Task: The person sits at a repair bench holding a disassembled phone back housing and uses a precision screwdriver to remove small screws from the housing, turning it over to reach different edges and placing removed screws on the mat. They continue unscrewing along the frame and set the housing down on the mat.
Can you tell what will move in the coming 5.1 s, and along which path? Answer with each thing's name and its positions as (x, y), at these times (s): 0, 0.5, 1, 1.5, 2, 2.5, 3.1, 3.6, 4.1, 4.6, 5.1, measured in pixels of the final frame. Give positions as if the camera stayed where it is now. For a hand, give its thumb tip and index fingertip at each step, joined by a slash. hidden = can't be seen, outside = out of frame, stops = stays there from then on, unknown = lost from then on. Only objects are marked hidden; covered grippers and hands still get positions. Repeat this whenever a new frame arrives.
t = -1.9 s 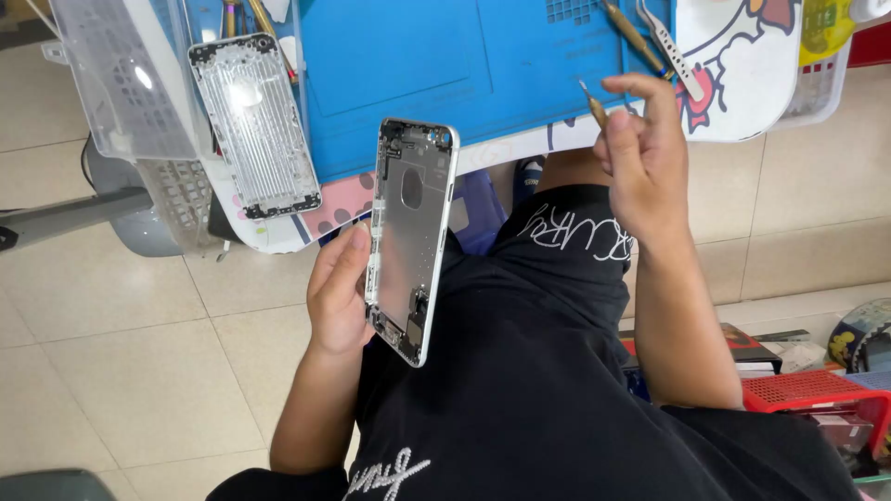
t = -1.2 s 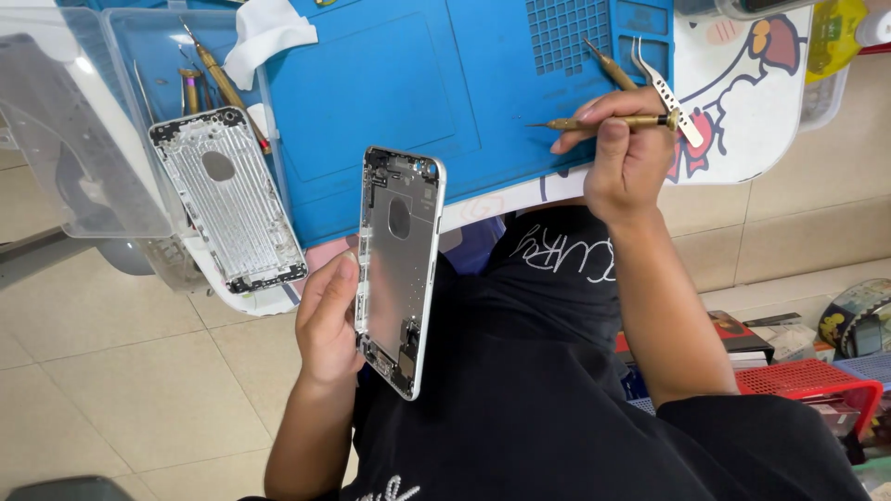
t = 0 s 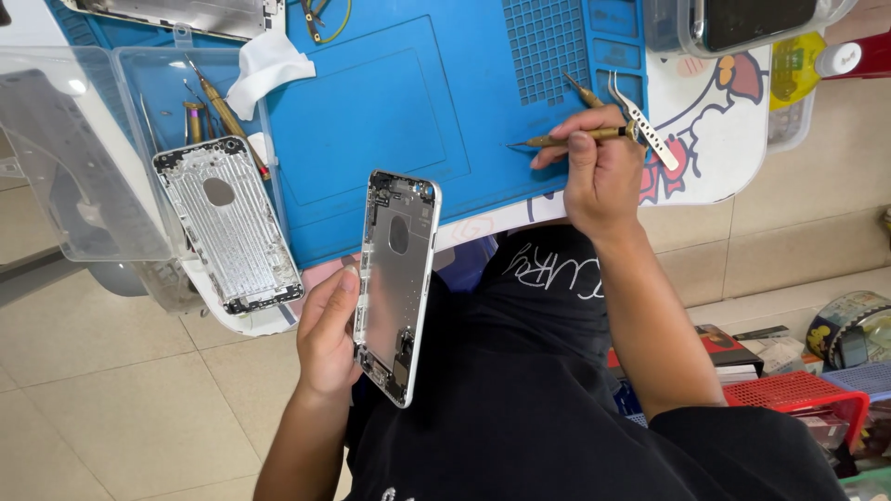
silver phone back housing: (395, 285) (396, 283) (401, 292) (398, 306) (418, 334) (418, 331) (416, 325) (408, 339) (416, 339) (417, 327) (420, 313)
gold precision screwdriver: (582, 135) (578, 129) (568, 159) (581, 196) (575, 211) (575, 212) (580, 211) (554, 193) (553, 183) (601, 158) (602, 146)
left hand: (343, 276)/(385, 266) (345, 273)/(385, 266) (349, 282)/(390, 276) (347, 297)/(386, 297) (367, 321)/(413, 315) (367, 319)/(415, 313) (366, 316)/(411, 308) (355, 331)/(402, 324) (358, 331)/(404, 333) (360, 321)/(403, 326) (362, 310)/(405, 309)
right hand: (573, 127)/(562, 131) (577, 119)/(563, 128) (585, 140)/(551, 159) (570, 195)/(582, 183) (559, 200)/(562, 184) (560, 201)/(562, 188) (563, 205)/(564, 177) (555, 201)/(533, 161) (559, 196)/(545, 134) (554, 189)/(583, 143) (582, 142)/(576, 140)

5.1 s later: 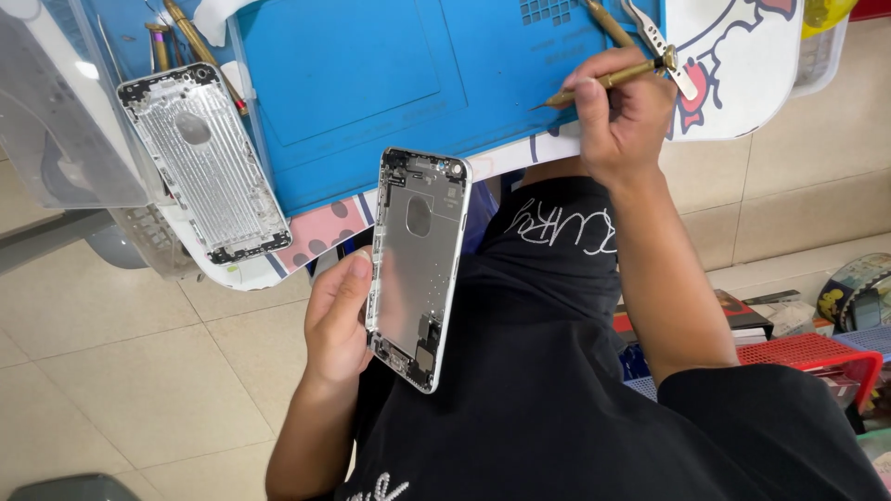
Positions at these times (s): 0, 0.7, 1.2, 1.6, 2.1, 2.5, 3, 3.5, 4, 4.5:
silver phone back housing: (418, 266) (422, 260) (425, 262) (426, 267) (439, 277) (439, 282) (433, 283) (434, 275) (435, 251) (437, 244)
gold precision screwdriver: (610, 79) (594, 76) (593, 71) (589, 119) (567, 151) (573, 143) (581, 132) (627, 90) (612, 93) (612, 90)
left hand: (356, 261)/(401, 262) (358, 251)/(404, 256) (359, 253)/(407, 259) (361, 261)/(407, 261) (371, 274)/(416, 264) (370, 282)/(418, 273) (367, 281)/(412, 275) (369, 272)/(411, 276) (369, 247)/(414, 249) (370, 242)/(414, 242)
right hand: (588, 74)/(581, 76) (563, 72)/(563, 87) (568, 66)/(578, 70) (564, 117)/(570, 113) (556, 156)/(548, 112) (565, 155)/(538, 110) (571, 138)/(574, 104) (580, 100)/(603, 49) (584, 85)/(577, 95) (580, 85)/(571, 94)

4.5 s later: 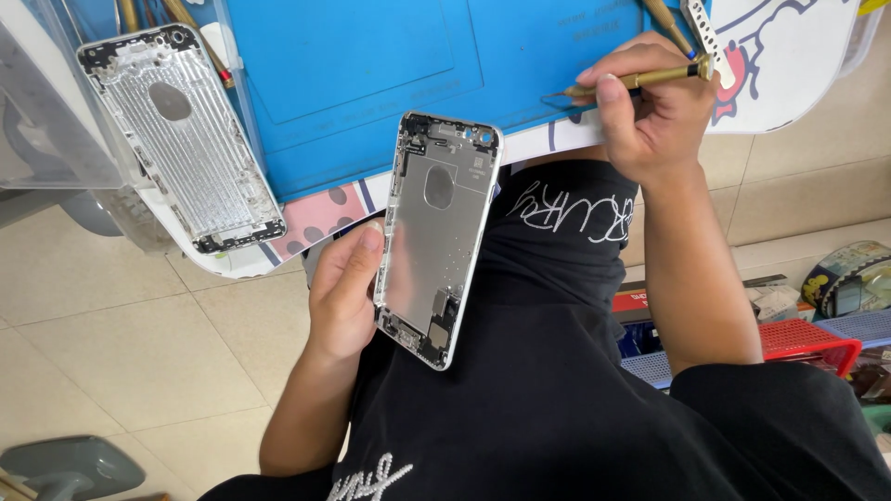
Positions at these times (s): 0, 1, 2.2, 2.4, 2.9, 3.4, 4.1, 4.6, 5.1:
silver phone back housing: (437, 238) (439, 250) (436, 247) (436, 249) (437, 247) (437, 250) (437, 247) (443, 237) (483, 288)
gold precision screwdriver: (635, 79) (591, 124) (581, 87) (618, 86) (626, 81) (615, 82) (613, 82) (623, 84) (614, 430)
left hand: (366, 234)/(412, 234) (367, 246)/(414, 245) (366, 242)/(413, 243) (365, 244)/(413, 244) (365, 243)/(413, 243) (368, 246)/(414, 247) (365, 244)/(412, 245) (372, 240)/(418, 237) (398, 276)/(457, 280)
right hand: (600, 71)/(589, 81) (564, 121)/(549, 85) (548, 94)/(534, 85) (588, 92)/(564, 68) (633, 65)/(604, 64) (613, 66)/(588, 69) (611, 63)/(590, 65) (630, 72)/(604, 67) (558, 407)/(569, 377)

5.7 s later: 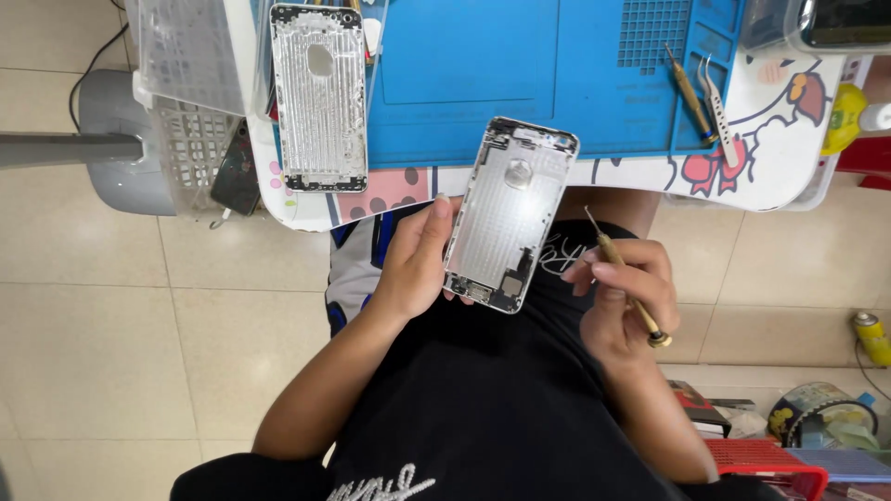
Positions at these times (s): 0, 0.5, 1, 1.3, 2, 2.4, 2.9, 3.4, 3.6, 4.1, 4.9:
silver phone back housing: (510, 214) (492, 187) (486, 188) (488, 188) (489, 158) (483, 137) (486, 126) stops
gold precision screwdriver: (625, 281) (556, 248) (544, 236) (548, 232) (540, 204) (541, 197) (640, 254) (637, 361) (634, 360) (649, 366) (646, 352)
left hand: (437, 203)/(491, 205) (444, 186)/(466, 220) (455, 201)/(482, 199) (461, 206)/(482, 204) (471, 233)/(488, 235) (464, 213)/(481, 233) (483, 265)/(477, 249) (547, 380)/(525, 347) (541, 372)/(522, 352) (536, 364)/(525, 351) (549, 370)/(536, 353)
right hand: (610, 285)/(603, 265) (534, 231)/(535, 233) (528, 224)/(524, 216) (531, 222)/(529, 214) (524, 186)/(520, 182) (525, 180)/(520, 173) (634, 245)/(611, 234) (644, 366)/(608, 354) (636, 366)/(600, 354) (669, 381)/(614, 364) (656, 357)/(606, 346)

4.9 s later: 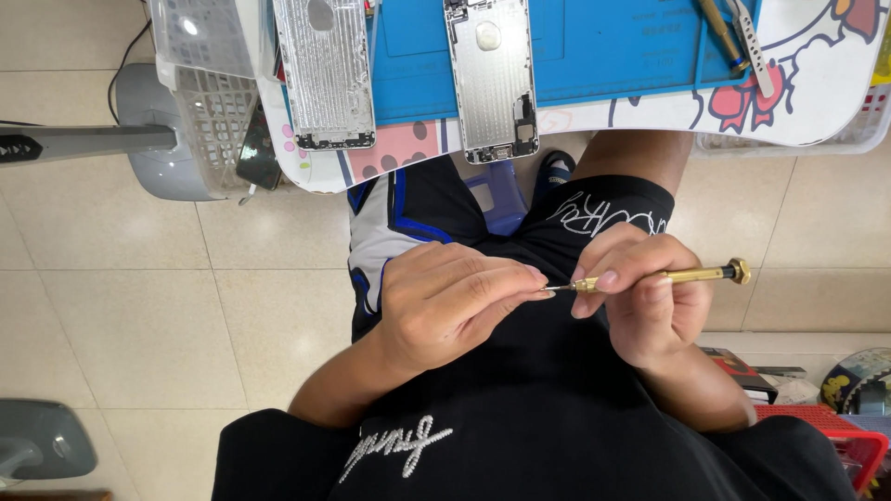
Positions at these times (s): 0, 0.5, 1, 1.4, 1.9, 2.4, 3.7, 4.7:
silver phone back housing: (491, 74) (491, 74) (491, 74) (491, 74) (491, 74) (491, 74) (506, 90) (477, 92)
gold precision screwdriver: (651, 278) (656, 284) (655, 280) (654, 277) (641, 262) (568, 150) (531, 131) (522, 133)
left hand: (549, 294)/(534, 275) (548, 295)/(535, 278) (547, 296)/(535, 275) (548, 294)/(538, 278) (483, 228)/(475, 205) (466, 171)/(440, 153) (473, 176)/(471, 169) (470, 172)/(463, 179)
right hand: (660, 280)/(611, 278) (671, 291)/(619, 286) (660, 281)/(614, 279) (661, 280)/(616, 278) (661, 274)/(603, 267) (549, 150)/(562, 138) (514, 140)/(521, 122) (506, 149)/(515, 125)

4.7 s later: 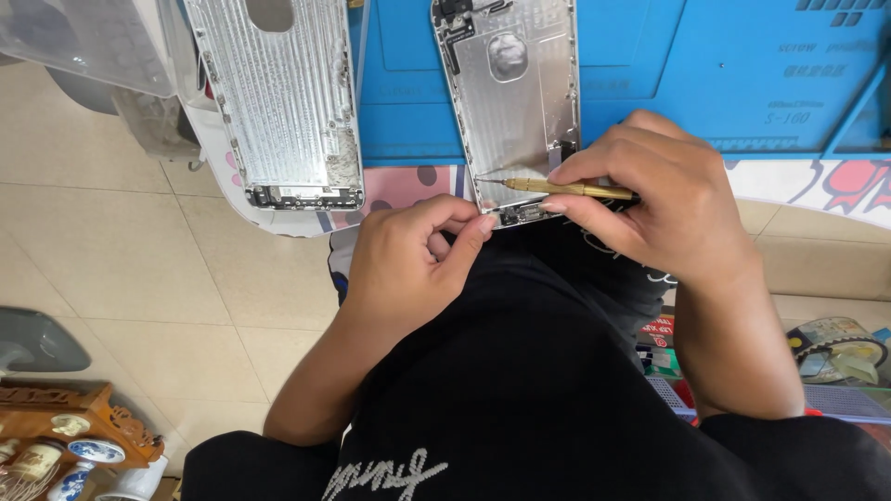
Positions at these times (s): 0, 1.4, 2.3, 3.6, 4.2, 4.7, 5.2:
silver phone back housing: (514, 102) (502, 109) (497, 110) (496, 109) (490, 106) stops
gold precision screwdriver: (571, 188) (566, 190) (560, 182) (559, 173) stops
left hand: (491, 221)/(481, 221) (488, 203)/(471, 231) stops
right hand: (544, 205)/(563, 177) (538, 207)/(556, 186) (534, 204)/(544, 170) (532, 195)/(540, 166) (528, 201)/(531, 159) (528, 198)/(534, 163) (528, 190)/(537, 163)

